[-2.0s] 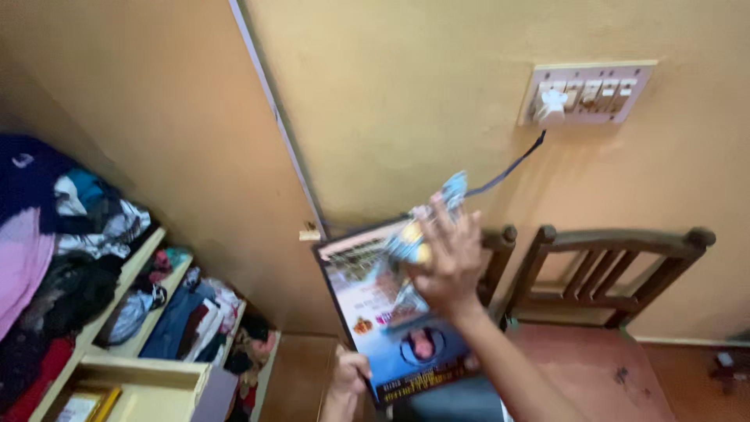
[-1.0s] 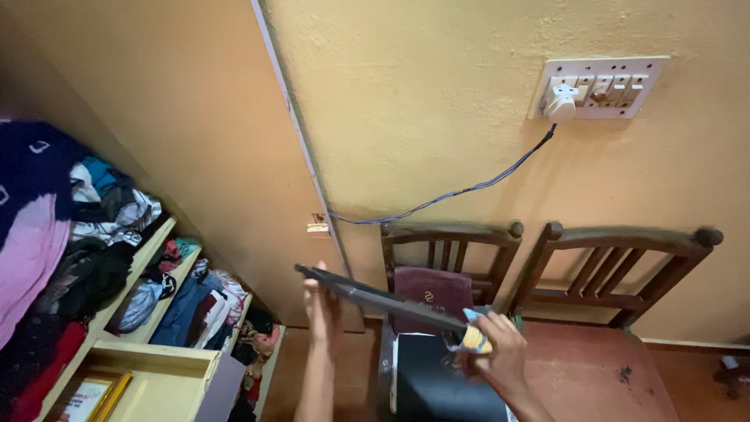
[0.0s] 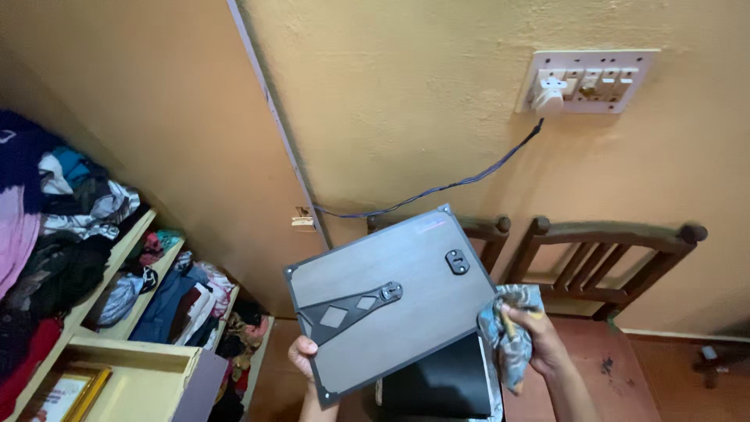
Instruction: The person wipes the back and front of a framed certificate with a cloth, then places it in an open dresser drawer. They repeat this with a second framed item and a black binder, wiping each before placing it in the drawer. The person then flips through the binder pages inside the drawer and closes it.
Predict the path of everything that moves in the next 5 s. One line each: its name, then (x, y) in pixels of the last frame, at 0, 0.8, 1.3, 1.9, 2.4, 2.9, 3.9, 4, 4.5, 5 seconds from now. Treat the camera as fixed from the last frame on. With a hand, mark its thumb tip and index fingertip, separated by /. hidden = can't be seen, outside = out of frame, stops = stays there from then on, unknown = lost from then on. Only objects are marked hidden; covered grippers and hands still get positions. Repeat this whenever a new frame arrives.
black-framed certificate: (390, 302) (302, 373) outside outside outside outside outside outside outside outside
blue and yellow patterned cloth: (511, 328) (454, 353) stops
left hand: (313, 346)/(338, 307) outside/(280, 402) outside outside outside outside outside outside outside outside
right hand: (513, 310)/(506, 303) (387, 312)/(379, 323) (282, 368)/(278, 366) (172, 390)/(180, 382) (135, 370)/(147, 366) (77, 376)/(79, 362) (121, 372)/(75, 357) (109, 371)/(80, 357) (114, 363)/(88, 353) (153, 392)/(113, 378)

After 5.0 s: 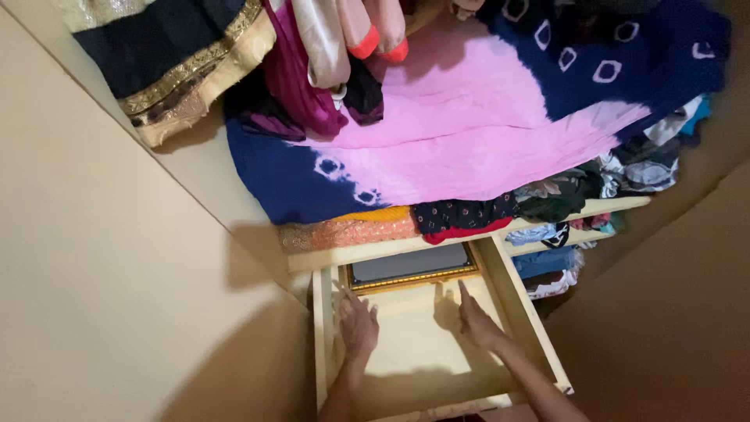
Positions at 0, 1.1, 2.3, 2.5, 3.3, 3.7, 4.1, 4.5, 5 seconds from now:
left hand: (376, 303)/(346, 282) (582, 419)/outside outside outside outside outside outside outside outside
right hand: (467, 321)/(464, 279) outside outside outside outside outside outside outside outside

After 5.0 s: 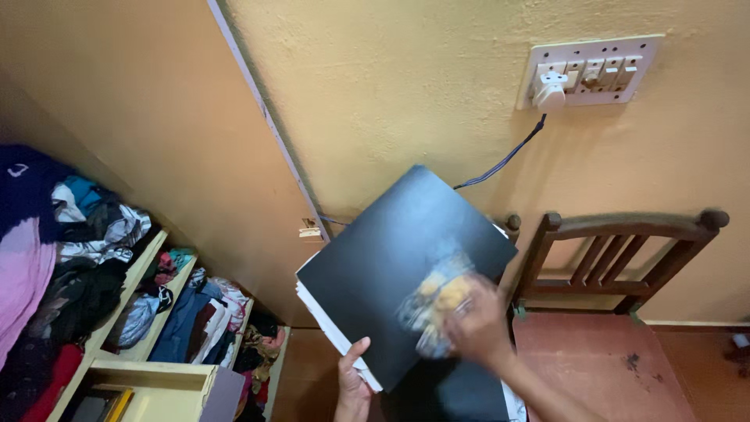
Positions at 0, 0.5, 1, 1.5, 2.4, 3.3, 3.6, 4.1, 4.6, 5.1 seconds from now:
blue and yellow patterned cloth: (436, 302) (450, 333) (462, 357) (471, 376) hidden hidden hidden hidden hidden hidden
black binder with papers: (404, 275) (433, 271) (418, 298) (380, 347) outside outside outside outside stops
left hand: (366, 342)/(372, 331) (372, 339)/(381, 322) (352, 370)/(370, 350) outside/(321, 403) outside outside outside outside outside outside
right hand: (441, 317)/(443, 305) (454, 268)/(441, 263) (488, 272)/(473, 278) (441, 265)/(430, 289) (154, 380)/(140, 374) (142, 409)/(132, 384) (125, 411)/(110, 387) outside outside outside

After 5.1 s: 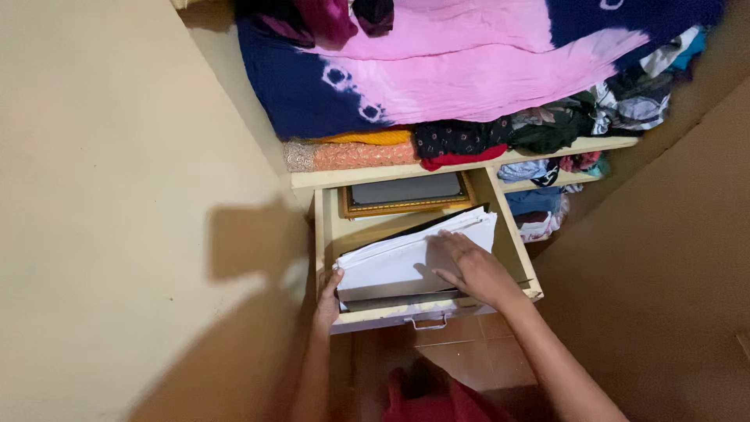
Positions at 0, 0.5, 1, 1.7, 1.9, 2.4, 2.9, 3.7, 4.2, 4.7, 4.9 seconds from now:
left hand: (342, 272)/(346, 269) (332, 269)/(347, 262) (342, 266)/(348, 255) (339, 262)/(346, 251) (338, 260)/(348, 252) (342, 254)/(347, 258) (343, 240)/(352, 241) (334, 251)/(343, 248) (336, 252)/(342, 246) (337, 248)/(345, 250) (335, 248)/(345, 241)
right hand: (435, 273)/(434, 238) (444, 301)/(440, 285) (431, 300)/(424, 270) (434, 300)/(437, 284) (436, 299)/(435, 282) (437, 297)/(435, 264) (440, 304)/(445, 307) (430, 298)/(436, 289) (442, 295)/(435, 289) (436, 301)/(415, 273) (418, 288)/(413, 289)

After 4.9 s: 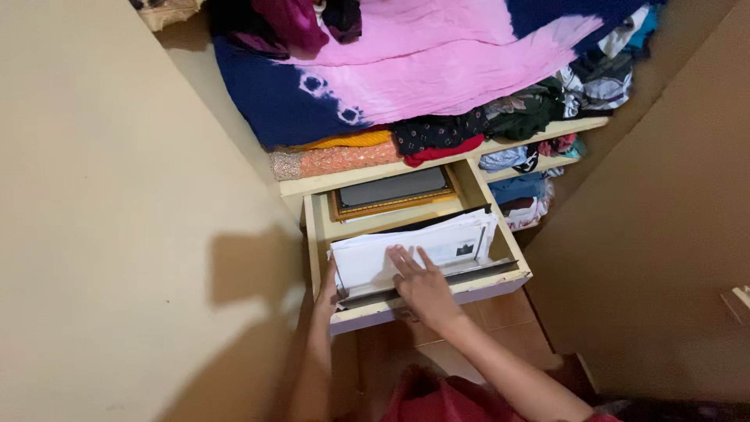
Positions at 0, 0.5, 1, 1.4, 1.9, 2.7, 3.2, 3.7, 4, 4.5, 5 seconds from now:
right hand: (412, 284)/(408, 285) (407, 284)/(395, 274) (433, 298)/(433, 276) (437, 294)/(429, 272) (431, 300)/(433, 271) (439, 302)/(425, 273) (432, 301)/(415, 282) (422, 300)/(416, 250) (426, 298)/(423, 255) (426, 301)/(420, 279) (422, 302)/(423, 286)

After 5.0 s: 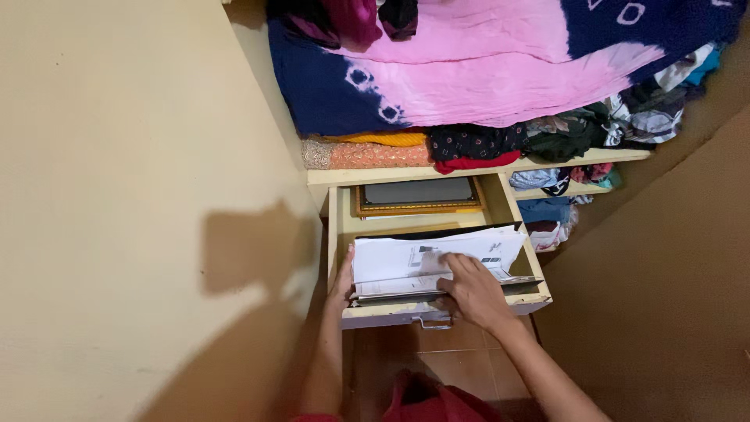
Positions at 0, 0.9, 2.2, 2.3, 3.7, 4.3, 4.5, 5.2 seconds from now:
right hand: (437, 306)/(440, 289) (433, 303)/(432, 286) (450, 303)/(435, 264) (450, 297)/(448, 257) (453, 290)/(438, 278) (458, 311)/(445, 266) (454, 302)/(445, 265) (449, 281)/(442, 274)

